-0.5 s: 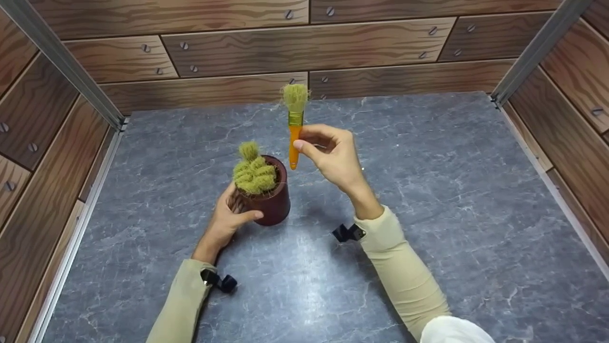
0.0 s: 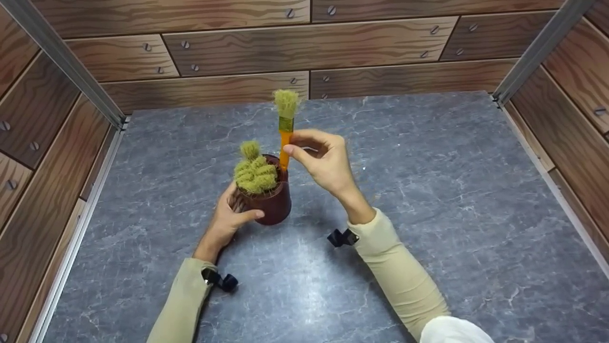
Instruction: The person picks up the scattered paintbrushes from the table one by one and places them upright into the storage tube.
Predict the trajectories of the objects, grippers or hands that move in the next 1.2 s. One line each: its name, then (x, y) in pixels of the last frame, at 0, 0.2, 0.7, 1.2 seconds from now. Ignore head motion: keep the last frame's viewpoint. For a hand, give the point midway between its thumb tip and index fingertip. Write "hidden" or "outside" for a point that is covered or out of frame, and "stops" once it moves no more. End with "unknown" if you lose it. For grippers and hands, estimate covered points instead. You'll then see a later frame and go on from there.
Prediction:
orange-handled paintbrush: (285, 132) (281, 137) (276, 146) hidden
right hand: (297, 149) (292, 152) (286, 156) (287, 155)

